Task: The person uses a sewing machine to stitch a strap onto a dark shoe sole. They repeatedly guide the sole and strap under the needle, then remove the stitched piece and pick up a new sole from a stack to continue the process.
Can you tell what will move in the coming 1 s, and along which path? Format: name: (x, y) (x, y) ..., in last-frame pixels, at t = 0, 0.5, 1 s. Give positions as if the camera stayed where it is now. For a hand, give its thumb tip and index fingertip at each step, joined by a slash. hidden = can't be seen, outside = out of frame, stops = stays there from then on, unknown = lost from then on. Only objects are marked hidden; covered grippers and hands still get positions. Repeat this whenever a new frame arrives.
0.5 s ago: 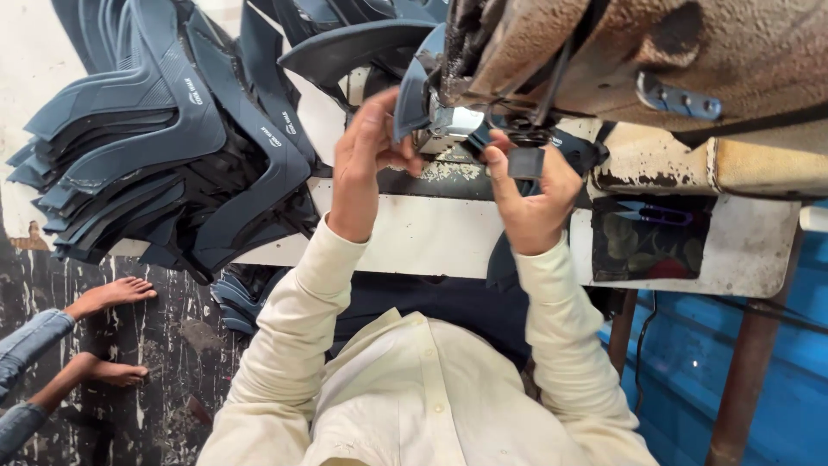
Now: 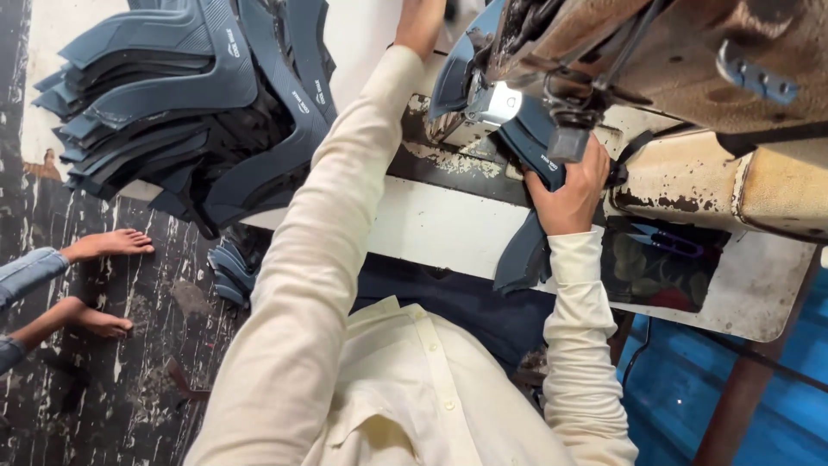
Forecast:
dark blue shoe panel with white logo: (541, 160) (566, 172) (536, 207)
curved blue stitched shoe piece: (454, 67) (433, 78) (433, 78)
left hand: outside (407, 136)/(404, 96) (429, 208)/(429, 166)
right hand: (525, 170)/(558, 144) (561, 180)/(575, 157) (493, 220)/(554, 206)

